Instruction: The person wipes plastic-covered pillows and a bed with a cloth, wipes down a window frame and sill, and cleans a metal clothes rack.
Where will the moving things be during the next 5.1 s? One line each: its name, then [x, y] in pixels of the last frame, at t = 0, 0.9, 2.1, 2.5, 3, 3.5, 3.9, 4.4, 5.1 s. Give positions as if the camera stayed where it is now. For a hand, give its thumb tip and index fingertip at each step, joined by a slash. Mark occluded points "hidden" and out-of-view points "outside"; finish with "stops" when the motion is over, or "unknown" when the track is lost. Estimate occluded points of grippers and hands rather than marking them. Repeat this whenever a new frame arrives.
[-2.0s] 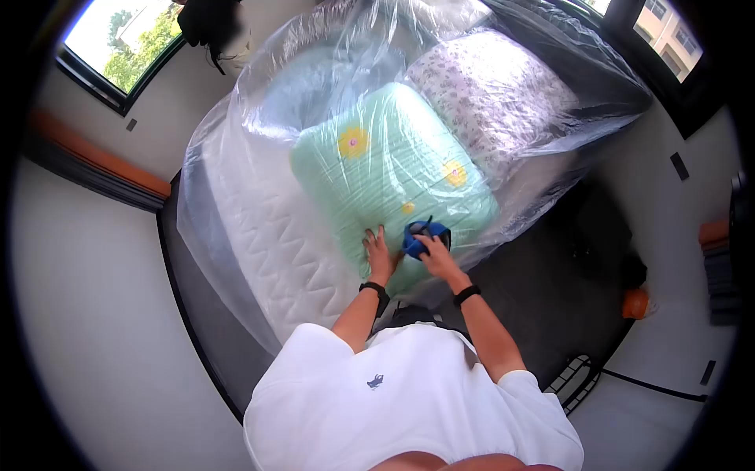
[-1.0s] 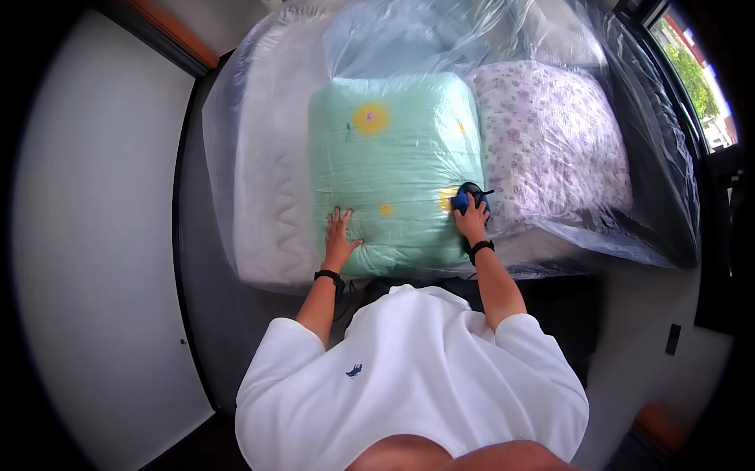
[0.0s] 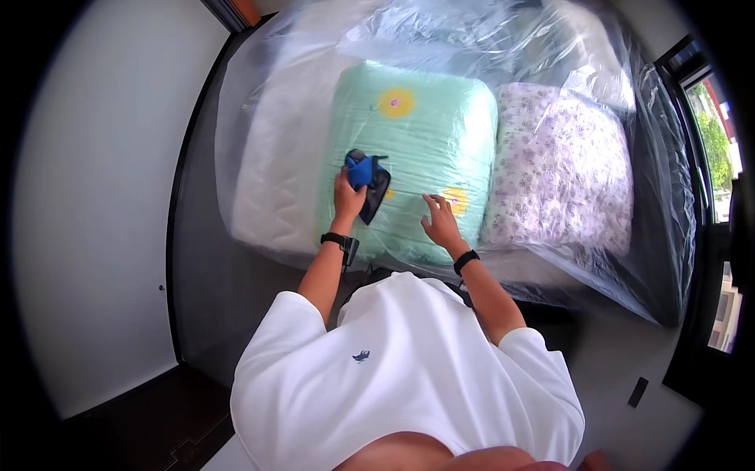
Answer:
blue cloth with dark trim: [366, 178] [431, 162] [417, 193] [369, 183] [365, 181] [486, 210] [587, 195] [596, 194] [560, 208]
left hand: [364, 182]/[348, 163] [413, 166]/[428, 146] [409, 212]/[425, 194] [363, 202]/[363, 179] [374, 197]/[359, 178] [493, 216]/[477, 202] [554, 220]/[549, 197] [538, 220]/[537, 198] [527, 235]/[536, 201]
right hand: [426, 216]/[428, 191] [429, 225]/[427, 202] [421, 230]/[426, 218] [418, 229]/[422, 201] [423, 228]/[424, 200] [495, 239]/[506, 203] [582, 198]/[594, 192] [589, 197]/[600, 191] [547, 224]/[558, 205]

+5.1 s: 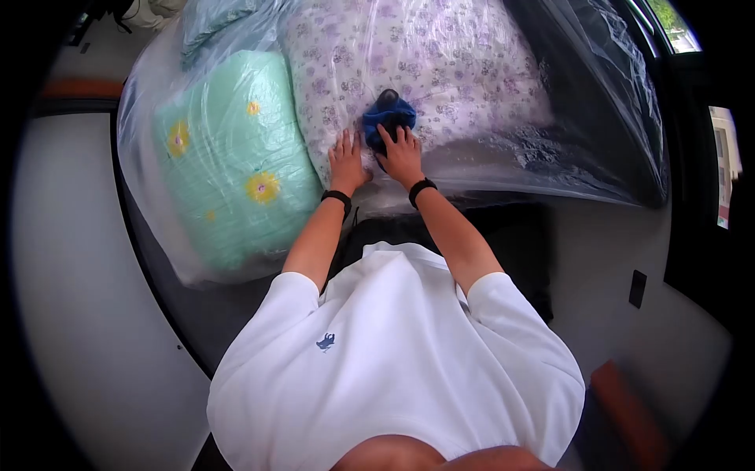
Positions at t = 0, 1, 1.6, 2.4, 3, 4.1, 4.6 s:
blue cloth with dark trim: [388, 119] [321, 105] [444, 50] [461, 32] [332, 59] [440, 14] [467, 10]
left hand: [369, 169]/[355, 128] [331, 149]/[318, 135] [348, 159]/[325, 147] [364, 127]/[346, 88] [360, 125]/[341, 90] [365, 119]/[341, 87] [370, 112]/[340, 85]
right hand: [380, 147]/[380, 119] [338, 133]/[321, 113] [455, 69]/[443, 54] [466, 41]/[461, 33] [348, 68]/[330, 66] [442, 25]/[436, 15] [474, 28]/[464, 12]

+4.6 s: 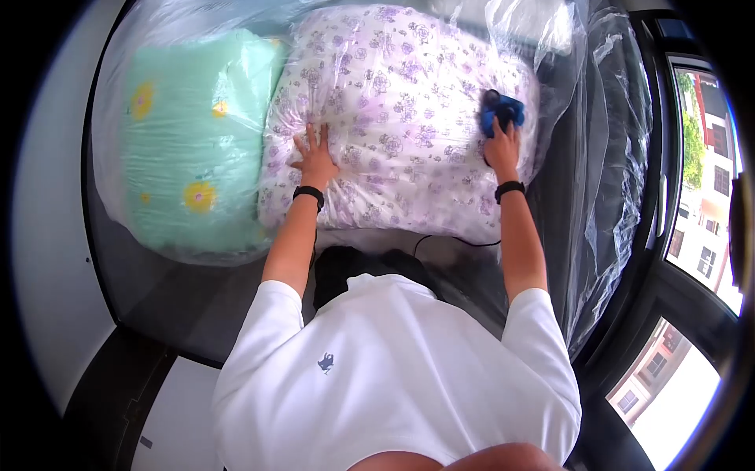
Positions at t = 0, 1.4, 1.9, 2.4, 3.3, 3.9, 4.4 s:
blue cloth with dark trim: [500, 113] [443, 191] [347, 185] [402, 181] [366, 166] [455, 202] [404, 217]
left hand: [338, 164]/[324, 121] [284, 185]/[262, 174] [272, 164]/[276, 180] [257, 164]/[247, 166] [275, 139]/[281, 148] [282, 177]/[271, 169] [303, 206]/[301, 201]
right hand: [493, 136]/[495, 113] [433, 208]/[438, 188] [358, 210]/[352, 185] [399, 204]/[403, 178] [356, 193]/[363, 163] [435, 213]/[455, 195] [420, 229]/[419, 208]

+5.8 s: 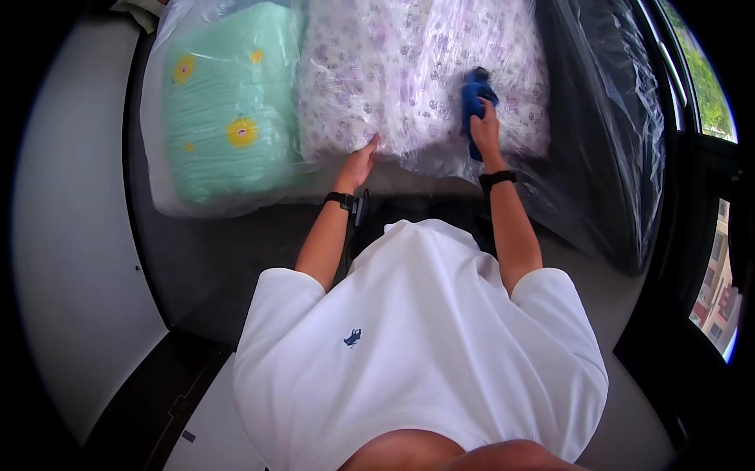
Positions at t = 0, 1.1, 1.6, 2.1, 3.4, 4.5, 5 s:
blue cloth with dark trim: [478, 101] [461, 92] [540, 91] [508, 69] [456, 96] [326, 133] [434, 93]
left hand: [375, 131]/[380, 129] [463, 131]/[457, 145] [465, 112]/[458, 119] [472, 125]/[471, 116] [392, 149]/[401, 158] [340, 133]/[347, 125] [338, 135]/[322, 162]
right hand: [476, 112]/[481, 93] [463, 119]/[457, 93] [536, 99]/[540, 86] [492, 73]/[495, 56] [457, 108]/[464, 84] [343, 150]/[333, 133] [421, 106]/[432, 97]

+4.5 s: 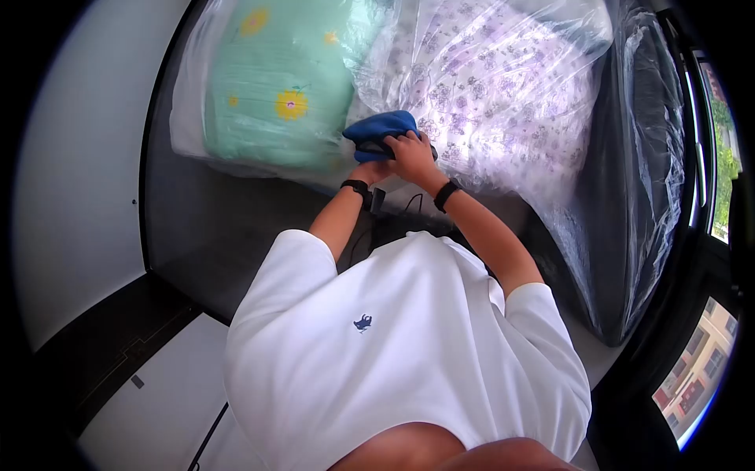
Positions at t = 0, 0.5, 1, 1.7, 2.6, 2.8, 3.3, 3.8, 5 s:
blue cloth with dark trim: [382, 134] [491, 131] [436, 78] [412, 37] [433, 8] [395, 15] [431, 72] [356, 83] [346, 128]
left hand: [392, 139]/[399, 132] [391, 140]/[365, 160] [445, 71]/[446, 57] [416, 56]/[408, 39] [444, 23]/[438, 6] [413, 25]/[396, 14] [440, 93]/[448, 75] [369, 93]/[360, 82] [370, 119]/[360, 119]
right hand: [393, 156]/[388, 136] [476, 139]/[487, 134] [490, 92]/[504, 76] [496, 92]/[515, 72] [499, 91]/[510, 75] [493, 91]/[509, 75] [497, 89]/[508, 73] [498, 90]/[513, 73] [394, 162]/[400, 142]

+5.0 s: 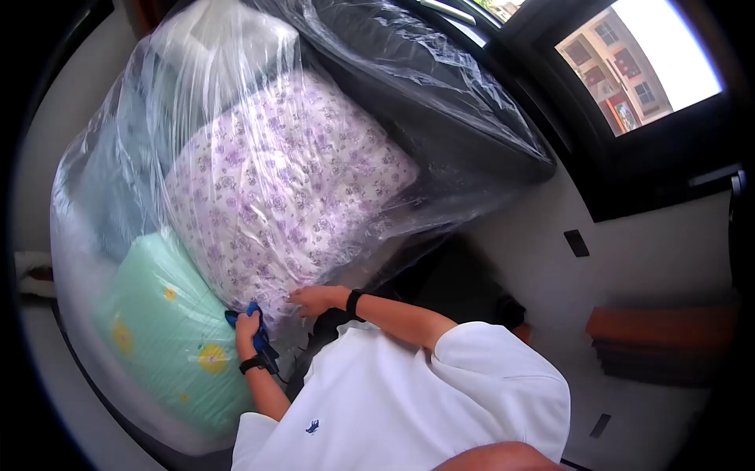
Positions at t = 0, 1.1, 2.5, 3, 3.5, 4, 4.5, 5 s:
blue cloth with dark trim: [252, 329] [471, 251] [578, 167] [554, 117] [529, 78] [508, 65] [551, 120] [550, 117]
left hand: [254, 306]/[250, 312] [456, 262]/[460, 251] [500, 125]/[501, 97] [513, 115]/[507, 98] [540, 79]/[537, 75] [510, 51]/[510, 42] [561, 113]/[564, 106] [561, 114]/[555, 96]
right hand: [301, 314]/[286, 298] [489, 253]/[485, 241] [577, 168]/[589, 170] [547, 111]/[561, 103] [525, 89]/[533, 76] [565, 159]/[572, 137] [566, 143]/[575, 129] [582, 145]/[581, 138]

